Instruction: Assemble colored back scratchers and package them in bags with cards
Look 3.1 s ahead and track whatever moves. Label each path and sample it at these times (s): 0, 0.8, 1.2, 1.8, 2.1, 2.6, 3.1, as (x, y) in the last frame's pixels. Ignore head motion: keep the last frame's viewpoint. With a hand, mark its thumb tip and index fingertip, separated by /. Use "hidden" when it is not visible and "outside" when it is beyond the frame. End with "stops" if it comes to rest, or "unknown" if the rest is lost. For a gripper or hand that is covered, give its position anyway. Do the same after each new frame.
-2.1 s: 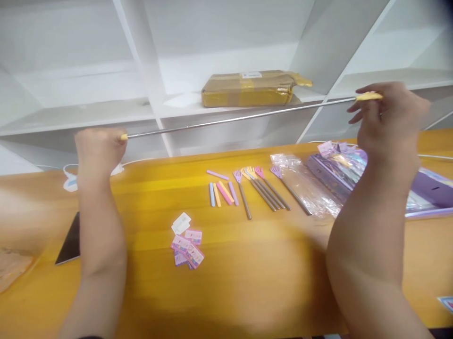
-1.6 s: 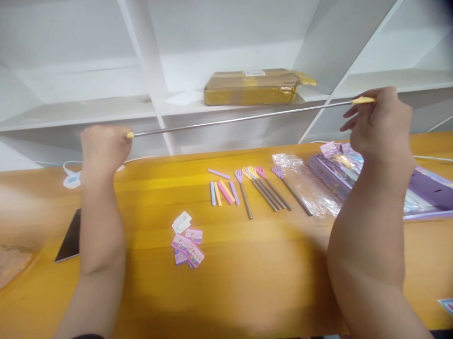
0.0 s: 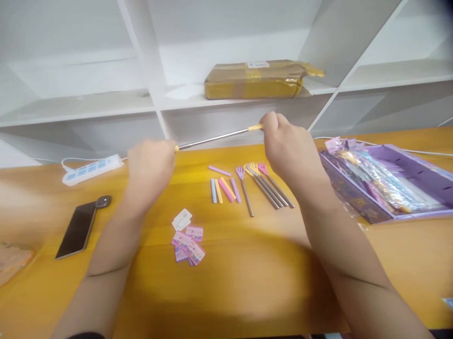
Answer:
yellow telescopic back scratcher: (214, 138) (211, 140) (202, 159) (207, 165) (216, 162) (214, 147) (217, 140)
left hand: (160, 155)/(164, 161) (155, 157)/(158, 165) (172, 166)/(175, 175) (191, 169)/(185, 177) (204, 168)/(196, 176) (196, 155)/(201, 145) (203, 147)/(206, 143)
right hand: (275, 134)/(264, 133) (287, 133)/(272, 136) (254, 155)/(242, 161) (256, 167)/(246, 171) (258, 157)/(250, 165) (251, 134)/(247, 140) (244, 123)/(251, 137)

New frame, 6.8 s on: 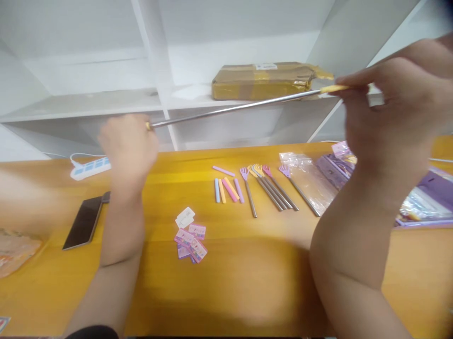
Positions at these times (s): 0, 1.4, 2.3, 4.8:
yellow telescopic back scratcher: (237, 107) (216, 134) (209, 135) (256, 101)
left hand: (143, 131)/(147, 132) (205, 142)/(210, 135) (197, 141)/(205, 139) (124, 120)/(128, 126)
right hand: (329, 83)/(333, 92) (247, 129)/(247, 137) (237, 134)/(236, 141) unknown

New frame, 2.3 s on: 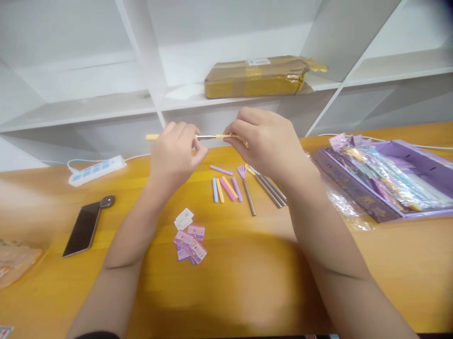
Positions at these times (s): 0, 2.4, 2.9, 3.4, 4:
yellow telescopic back scratcher: (202, 137) (248, 99) (248, 98) (219, 115) (188, 148)
left hand: (191, 142)/(198, 140) (116, 125)/(121, 132) (118, 127)/(124, 131) (161, 140)/(164, 134) (178, 144)/(179, 134)

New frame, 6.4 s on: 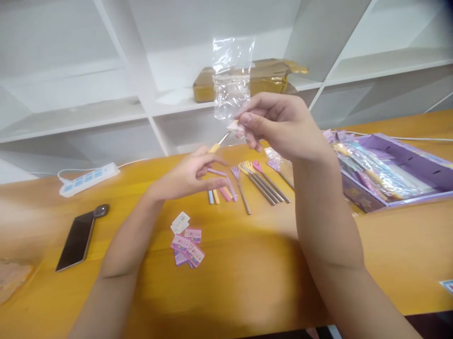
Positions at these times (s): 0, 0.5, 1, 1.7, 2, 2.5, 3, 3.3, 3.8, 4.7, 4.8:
yellow telescopic back scratcher: (218, 144) (211, 125) (265, 94) (236, 154) (240, 139) (233, 135) (226, 138) (212, 133) (187, 136) (162, 134) (162, 132)
clear plastic bag: (232, 83) (174, 54) (124, 89) (123, 117) (133, 121) (150, 128) (146, 128) (127, 121) (104, 113) (136, 121) (141, 119)
left hand: (227, 178)/(228, 170) (225, 159)/(219, 167) (190, 127)/(184, 140) (158, 111)/(158, 136) (156, 108)/(153, 134) (163, 113)/(161, 132) (179, 123)/(169, 128) (174, 120)/(165, 127) (196, 128)/(185, 134) (211, 136)/(203, 144) (214, 140)/(208, 148)
right hand: (233, 118)/(241, 122) (208, 133)/(214, 138) (252, 109)/(253, 125) (243, 166)/(240, 175) (244, 143)/(237, 144) (241, 136)/(234, 134) (230, 146)/(230, 133) (245, 143)/(259, 154) (224, 152)/(245, 162) (223, 152)/(230, 160) (219, 154)/(225, 158)

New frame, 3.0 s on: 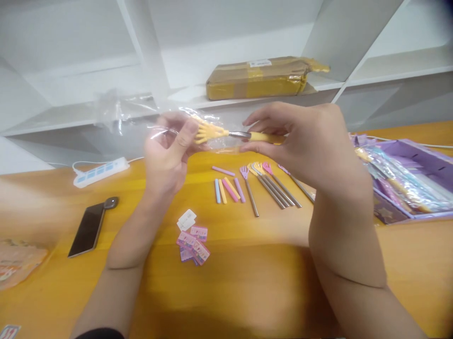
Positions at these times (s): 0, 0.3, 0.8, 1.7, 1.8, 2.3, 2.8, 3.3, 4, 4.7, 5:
yellow telescopic back scratcher: (241, 136) (227, 131) (202, 132) (177, 129) (177, 127) (179, 122) (189, 119) (183, 123) (185, 126) stops
clear plastic bag: (163, 122) (145, 114) (124, 105) (153, 115) (157, 113) (171, 115) (173, 98) (158, 98) (165, 109) (157, 98) (160, 97)
left hand: (197, 118)/(184, 123) (193, 115)/(181, 122) (213, 124)/(200, 131) (227, 133)/(216, 141) (231, 137)/(221, 145) (219, 126)/(216, 134) (227, 137)/(227, 151) (240, 164)/(228, 162) (236, 162)/(226, 155) (237, 167)/(230, 137) (237, 169)/(229, 139)
right hand: (245, 144)/(245, 131) (260, 142)/(274, 154) (238, 150)/(259, 162) (237, 150)/(243, 159) (233, 152)/(238, 157) (245, 155)/(241, 161) (225, 151)/(226, 154) (231, 163)/(238, 145) (240, 160)/(244, 160) (225, 167)/(238, 168) (226, 169)/(241, 170)

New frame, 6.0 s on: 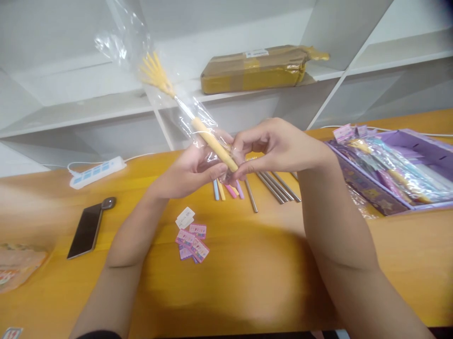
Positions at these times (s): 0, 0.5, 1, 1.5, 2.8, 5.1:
yellow telescopic back scratcher: (191, 116) (185, 110) (189, 113) (193, 120) (200, 118) (212, 184)
clear plastic bag: (168, 87) (162, 76) (168, 81) (175, 91) (186, 91) (211, 176)
left hand: (234, 172)/(231, 146) (233, 170)/(223, 150) (233, 170)/(227, 150) (231, 156)/(225, 152) (226, 148)/(221, 161) (202, 145)/(204, 139)
right hand: (234, 182)/(240, 170) (223, 176)/(234, 169) (223, 165)/(242, 168) (222, 161)/(238, 156) (217, 168)/(229, 166) (189, 241)/(190, 230)

